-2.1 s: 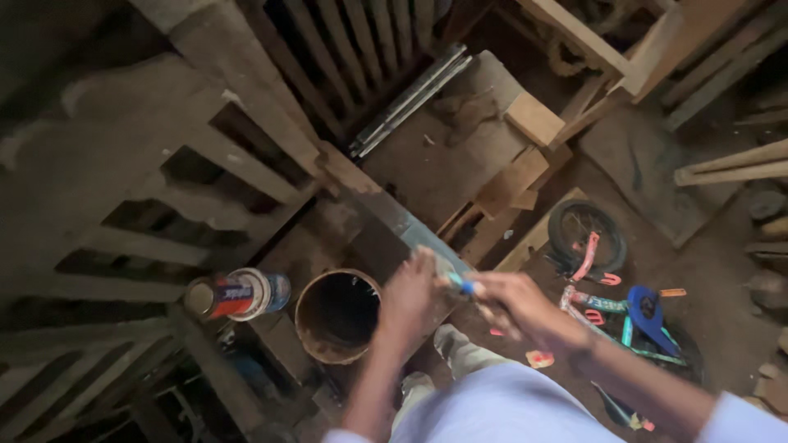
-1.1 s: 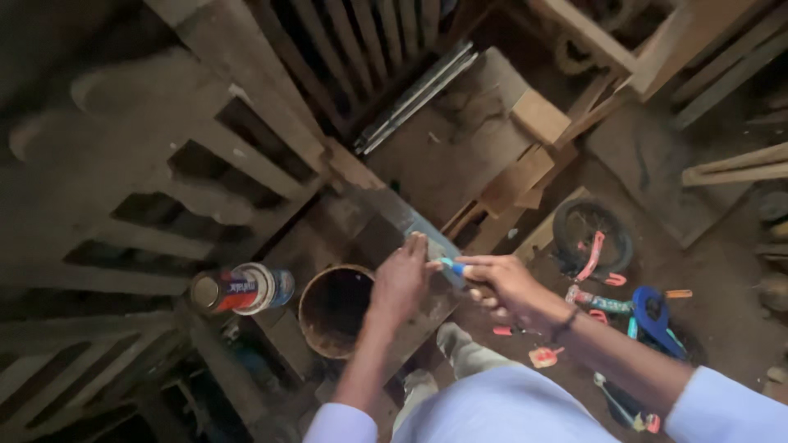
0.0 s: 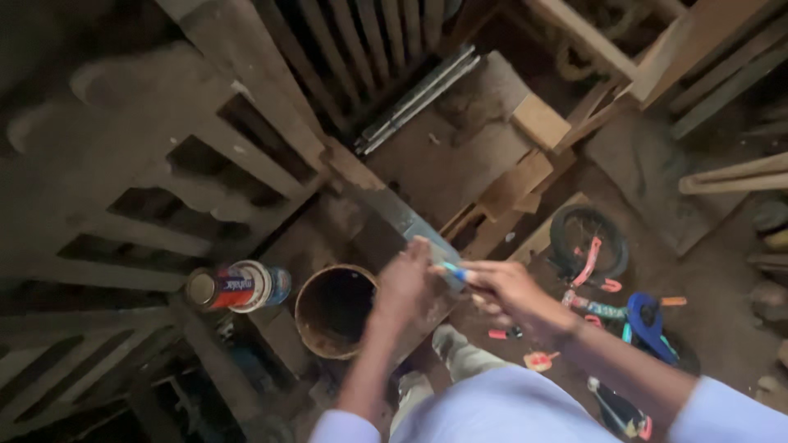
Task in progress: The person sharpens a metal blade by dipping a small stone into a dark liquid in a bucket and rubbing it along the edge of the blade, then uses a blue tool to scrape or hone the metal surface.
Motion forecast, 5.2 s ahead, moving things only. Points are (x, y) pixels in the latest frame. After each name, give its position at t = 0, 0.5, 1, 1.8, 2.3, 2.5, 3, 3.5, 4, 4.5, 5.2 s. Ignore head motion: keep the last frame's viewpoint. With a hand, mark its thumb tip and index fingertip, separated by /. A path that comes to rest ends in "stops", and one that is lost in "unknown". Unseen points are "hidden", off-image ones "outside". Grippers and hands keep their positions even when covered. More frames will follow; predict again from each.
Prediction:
wide chisel with blue-collared wooden handle: (452, 269) (485, 292) (498, 314) (448, 266) (454, 264) (472, 288) (460, 280) (441, 271) (438, 270) (449, 278) (445, 269)
left hand: (437, 269)/(424, 241) (453, 288)/(453, 261) (465, 296)/(459, 279) (438, 266)/(424, 242) (444, 260)/(427, 233) (447, 283)/(444, 269) (442, 275)/(437, 269) (428, 269)/(411, 241) (423, 277)/(410, 251) (424, 276)/(422, 259) (433, 267)/(414, 239)
right hand: (470, 277)/(445, 272) (508, 304)/(486, 294) (517, 318)/(494, 309) (468, 272)/(450, 266) (472, 269)/(449, 266) (491, 299)/(467, 294) (481, 290)/(461, 283) (460, 278)/(446, 269) (459, 281)/(438, 276) (466, 284)/(447, 284) (464, 276)/(447, 269)

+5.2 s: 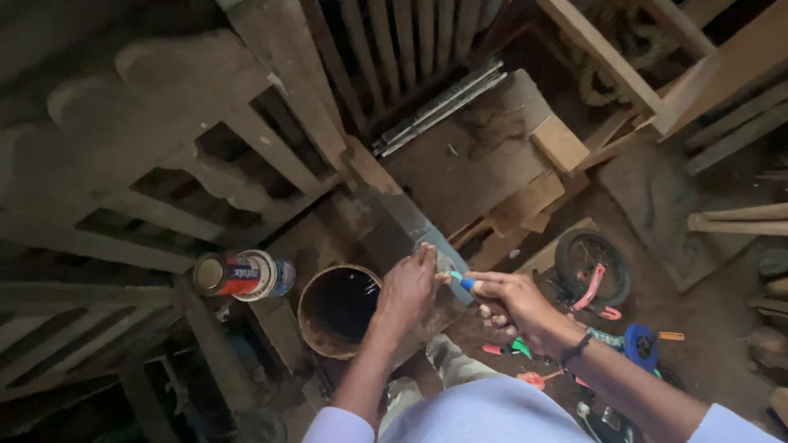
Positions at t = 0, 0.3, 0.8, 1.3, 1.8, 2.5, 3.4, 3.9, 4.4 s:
wide chisel with blue-collared wooden handle: (459, 278) (509, 339) (509, 336) (484, 309) (452, 264) (552, 352) (560, 347) (550, 352) (551, 336)
left hand: (447, 275)/(430, 246) (471, 326)/(463, 293) (494, 331)/(470, 293) (452, 293)/(448, 274) (434, 252)/(416, 214) (509, 274)/(510, 288) (555, 288)/(551, 275) (574, 296)/(569, 260) (554, 250)/(550, 286)
right hand: (479, 287)/(461, 278) (521, 340)/(505, 326) (531, 344)/(515, 333) (503, 319)/(480, 315) (472, 269)/(453, 263) (582, 387)/(540, 328) (573, 355)/(518, 354) (559, 348)/(507, 341) (560, 340)/(515, 318)

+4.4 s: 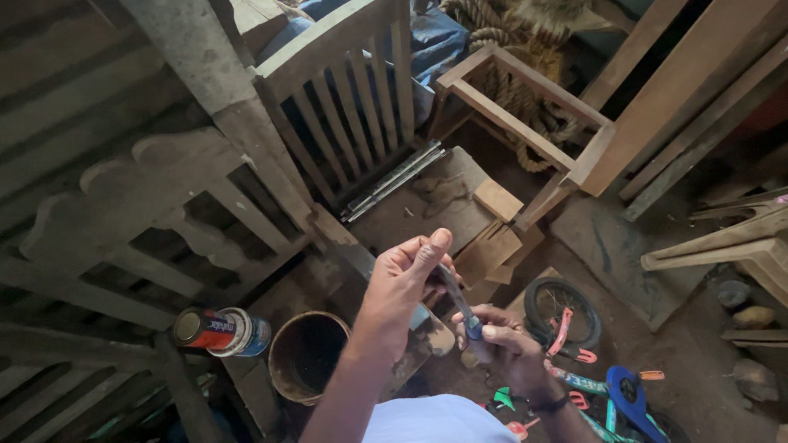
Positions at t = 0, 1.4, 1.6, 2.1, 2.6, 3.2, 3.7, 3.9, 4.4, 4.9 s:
wide chisel with blue-collared wooden handle: (469, 319) (585, 258) (692, 260) (532, 271) (479, 292) (471, 289) (411, 294) (377, 304) (332, 321) (357, 320)
left hand: (440, 237)/(447, 267) (399, 219)/(430, 222) (392, 216)/(426, 218) (424, 227)/(449, 245) (426, 238)/(433, 260) (401, 243)/(412, 260) (350, 280)/(344, 280) (314, 292)/(317, 295) (307, 338)/(309, 343) (313, 325)/(317, 328)
right hand: (490, 333)/(458, 323) (591, 282)/(562, 264) (687, 285)/(662, 267) (550, 293)/(522, 273) (502, 306)/(479, 288) (498, 303)/(475, 287) (433, 303)/(418, 280) (393, 314)/(380, 293) (348, 329)/(343, 311) (370, 331)/(370, 316)

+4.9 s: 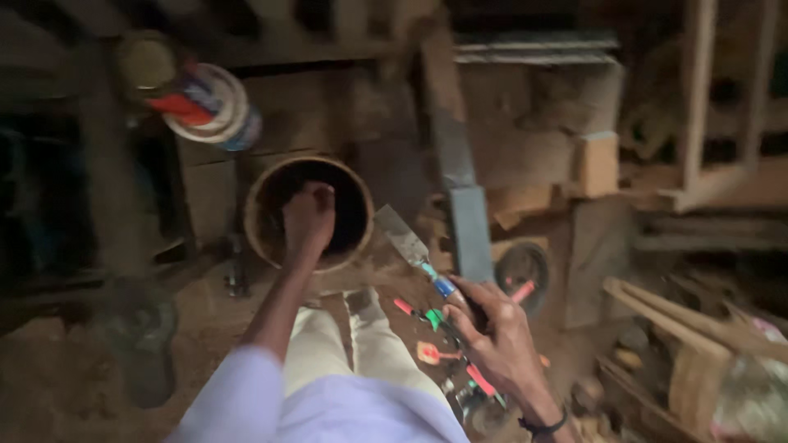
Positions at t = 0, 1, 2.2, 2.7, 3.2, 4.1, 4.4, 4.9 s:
wide chisel with blue-collared wooden handle: (433, 274) (531, 343) (540, 398) (537, 396) (521, 392) (507, 301) (525, 360) (537, 383)
left hand: (329, 191)/(329, 193) (517, 331)/(513, 283) (522, 373)/(525, 333) (520, 371)/(530, 344) (511, 368)/(517, 330) (480, 303)/(496, 268) (501, 345)/(513, 313) (516, 361)/(525, 325)
right hand: (449, 310)/(453, 281) (559, 378)/(539, 346) (548, 408)/(537, 374) (551, 409)/(535, 385) (528, 410)/(518, 386) (519, 326)/(504, 305) (539, 382)/(523, 352) (544, 396)/(530, 366)

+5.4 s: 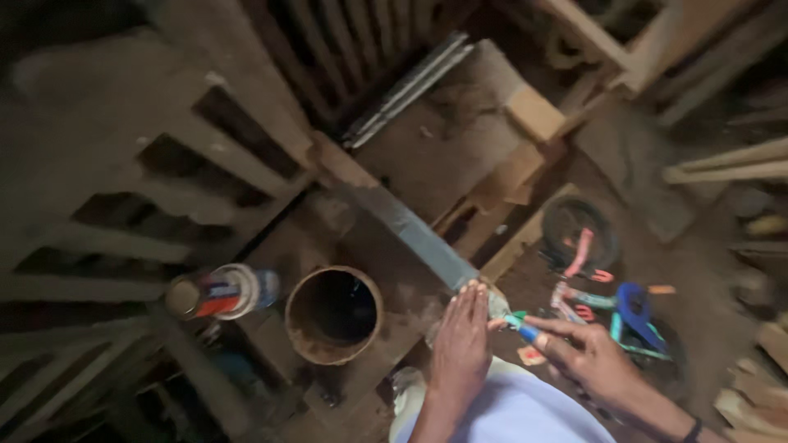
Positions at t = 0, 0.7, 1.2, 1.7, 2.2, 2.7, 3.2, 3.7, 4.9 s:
wide chisel with blue-collared wooden handle: (518, 325) (479, 276) (493, 298) (508, 317) (511, 316) (505, 310) (479, 286) (455, 279) (474, 309)
left hand: (497, 317)/(481, 282) (457, 281)/(448, 245) (458, 287)/(449, 257) (468, 295)/(459, 280) (471, 300)/(467, 264) (471, 297)/(468, 279) (454, 295)/(453, 262) (439, 275)/(437, 261) (455, 312)/(436, 285)
right hand: (531, 332)/(519, 318) (499, 288)/(486, 272) (509, 309)/(496, 289) (513, 310)/(501, 292) (531, 328)/(522, 317) (518, 318)/(501, 300) (497, 297)/(482, 283) (470, 287)/(456, 273) (489, 320)/(470, 304)

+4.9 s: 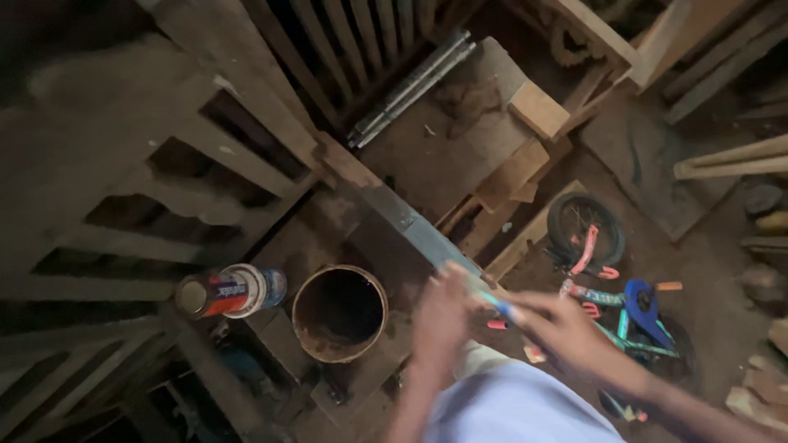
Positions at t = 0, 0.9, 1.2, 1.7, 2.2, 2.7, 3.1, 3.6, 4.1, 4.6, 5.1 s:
wide chisel with blue-collared wooden handle: (495, 303) (473, 266) (536, 334) (525, 318) (495, 303) (469, 276) (475, 259) (492, 269) (513, 288) (525, 312) (475, 250)
left hand: (475, 305)/(456, 276) (456, 262)/(443, 233) (496, 324)/(493, 287) (490, 304)/(482, 274) (472, 294)/(464, 278) (441, 276)/(440, 244) (454, 272)/(445, 235) (464, 269)/(459, 235) (472, 274)/(483, 285) (484, 304)/(483, 268) (387, 223)/(355, 194)
right hand: (512, 315)/(492, 297) (490, 278)/(479, 266) (546, 334)/(532, 318) (539, 326)/(524, 307) (516, 317)/(501, 297) (495, 289)/(479, 273) (493, 270)/(481, 259) (513, 280)/(497, 268) (534, 304)/(518, 289) (541, 318)/(526, 298) (515, 271)/(485, 243)

